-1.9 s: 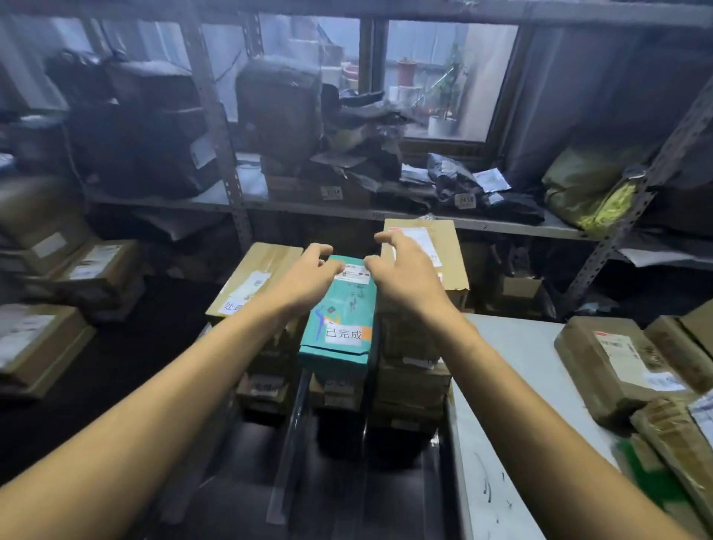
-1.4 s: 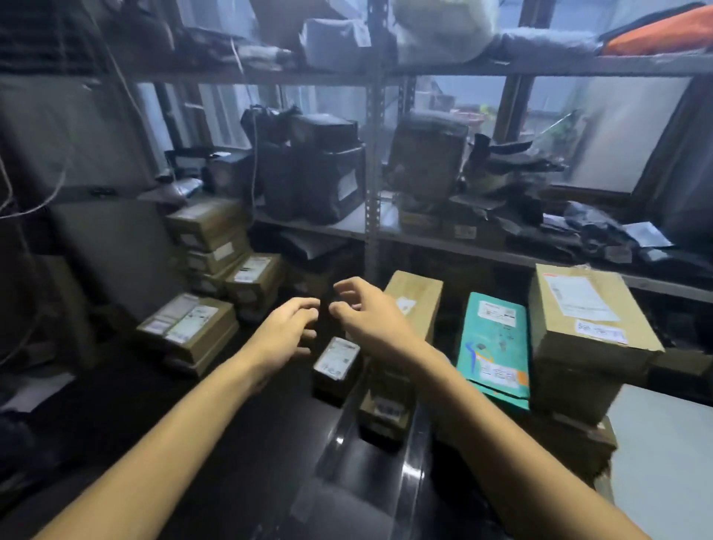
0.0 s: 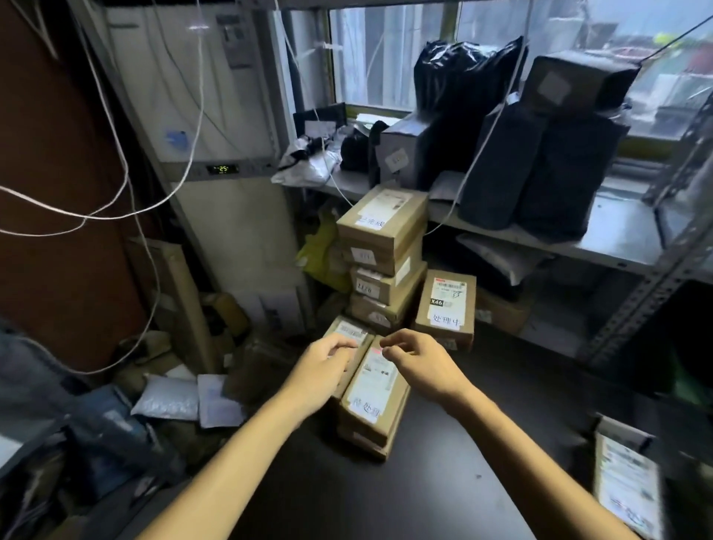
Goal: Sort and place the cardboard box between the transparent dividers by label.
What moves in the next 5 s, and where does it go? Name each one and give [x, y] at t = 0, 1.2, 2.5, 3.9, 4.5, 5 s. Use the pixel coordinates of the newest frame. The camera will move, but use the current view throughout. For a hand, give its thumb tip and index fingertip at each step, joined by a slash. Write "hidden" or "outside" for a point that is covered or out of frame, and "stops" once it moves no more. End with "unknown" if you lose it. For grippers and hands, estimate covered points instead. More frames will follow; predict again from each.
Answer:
wide cardboard box labeled 已完成: [382, 220] [386, 209] outside outside hidden hidden
left hand: [348, 349]/[362, 346] [361, 211]/[359, 208] outside/[681, 413] outside unknown
right hand: [386, 346]/[380, 343] [404, 221]/[408, 216] outside outside unknown

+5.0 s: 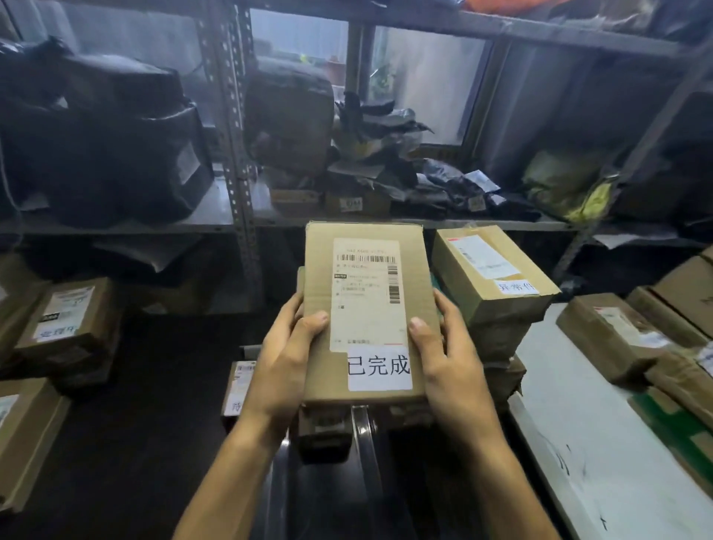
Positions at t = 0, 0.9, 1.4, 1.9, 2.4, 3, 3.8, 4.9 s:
wide cardboard box labeled 已完成: [365, 312] [411, 272] stops
left hand: [324, 313]/[330, 289] [409, 258]/[403, 256] [413, 252]/[396, 234] [325, 262]/[334, 244] outside outside outside outside/[14, 384]
right hand: [413, 315]/[427, 282] [437, 263]/[440, 247] [434, 254]/[433, 237] [357, 260]/[355, 234] [102, 369]/[90, 356] outside outside/[12, 398] [8, 443]/[66, 400]

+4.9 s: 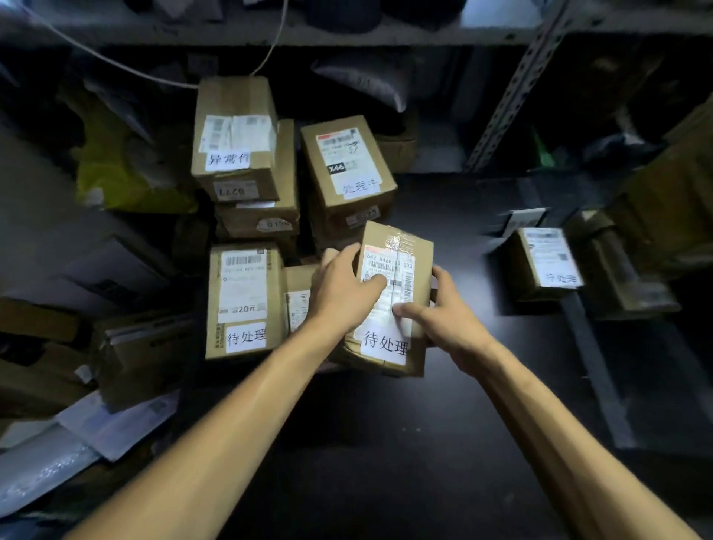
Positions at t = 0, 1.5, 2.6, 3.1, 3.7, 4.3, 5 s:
taped cardboard box labeled 待处理 with red-marked shipping label: [388, 298] outside [558, 225] [564, 243] stops
left hand: [379, 275]/[374, 248] outside [574, 249]/[558, 217] [503, 283]/[474, 262] [234, 454]/[256, 419] [321, 223]/[324, 203] [338, 204]/[332, 168]
right hand: [398, 310]/[419, 268] outside [554, 258]/[556, 211] [515, 303]/[492, 253] [324, 365]/[317, 319] [343, 202]/[387, 143] [335, 200]/[365, 160]

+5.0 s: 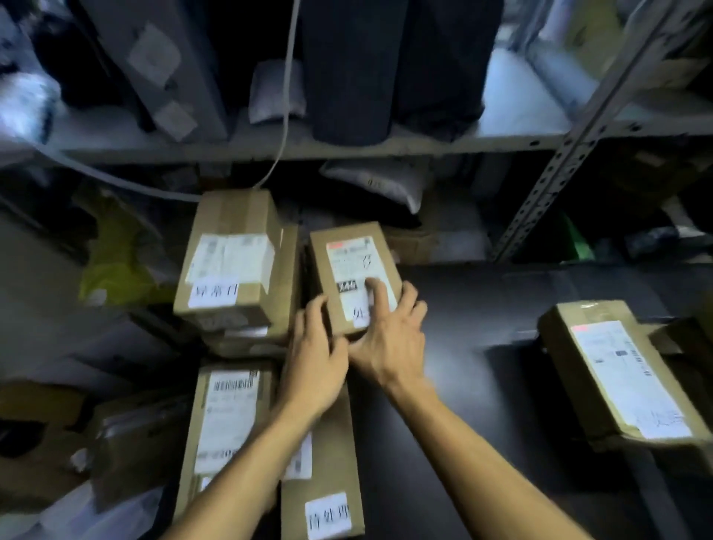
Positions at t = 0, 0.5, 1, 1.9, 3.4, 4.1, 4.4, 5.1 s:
cardboard box labeled 处理中 and X46: [355, 276] [417, 237] [601, 369] outside outside outside stops
left hand: [337, 337]/[332, 294] [379, 297]/[347, 263] [634, 423]/[446, 308] outside outside outside outside [184, 464]/[218, 451]
right hand: [333, 334]/[370, 282] [379, 338]/[471, 231] outside unknown

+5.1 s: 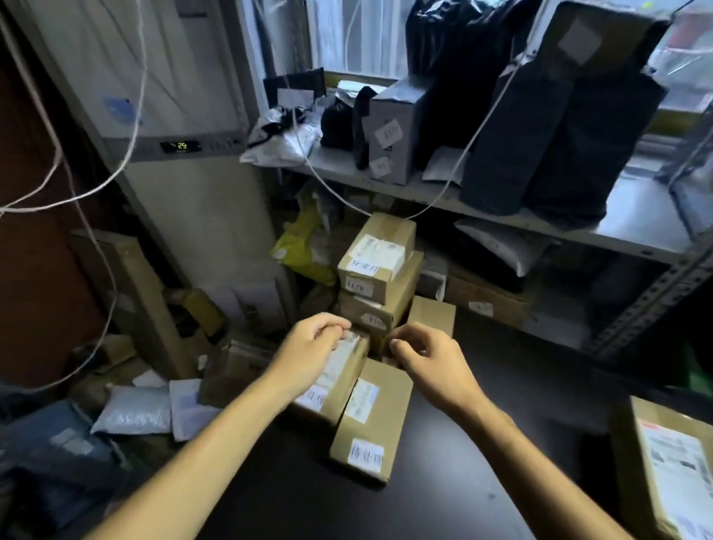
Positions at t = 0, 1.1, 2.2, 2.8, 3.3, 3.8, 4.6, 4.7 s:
small cardboard box labeled 异常件: [378, 256] [379, 255] [410, 288] [624, 419] outside hidden hidden outside
left hand: [334, 325]/[353, 326] [354, 263]/[357, 264] [374, 303]/[376, 289] [592, 464]/[560, 436] outside unknown
right hand: [394, 342]/[384, 344] [381, 271]/[395, 261] [406, 323]/[435, 288] [599, 537]/outside outside unknown

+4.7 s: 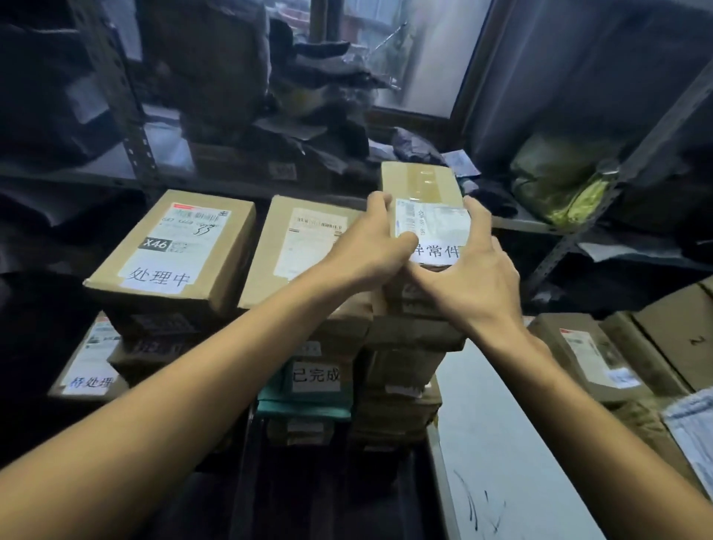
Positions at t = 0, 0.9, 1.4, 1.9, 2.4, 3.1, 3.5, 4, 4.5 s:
small cardboard box labeled 异常件: [423, 217] [414, 229] [414, 229] [414, 229] [414, 229] hidden hidden hidden hidden
left hand: [407, 236]/[399, 206] [409, 254]/[416, 236] [277, 319]/[310, 289] outside unknown
right hand: [404, 248]/[464, 194] [426, 266]/[425, 239] [304, 333]/[288, 287] outside unknown

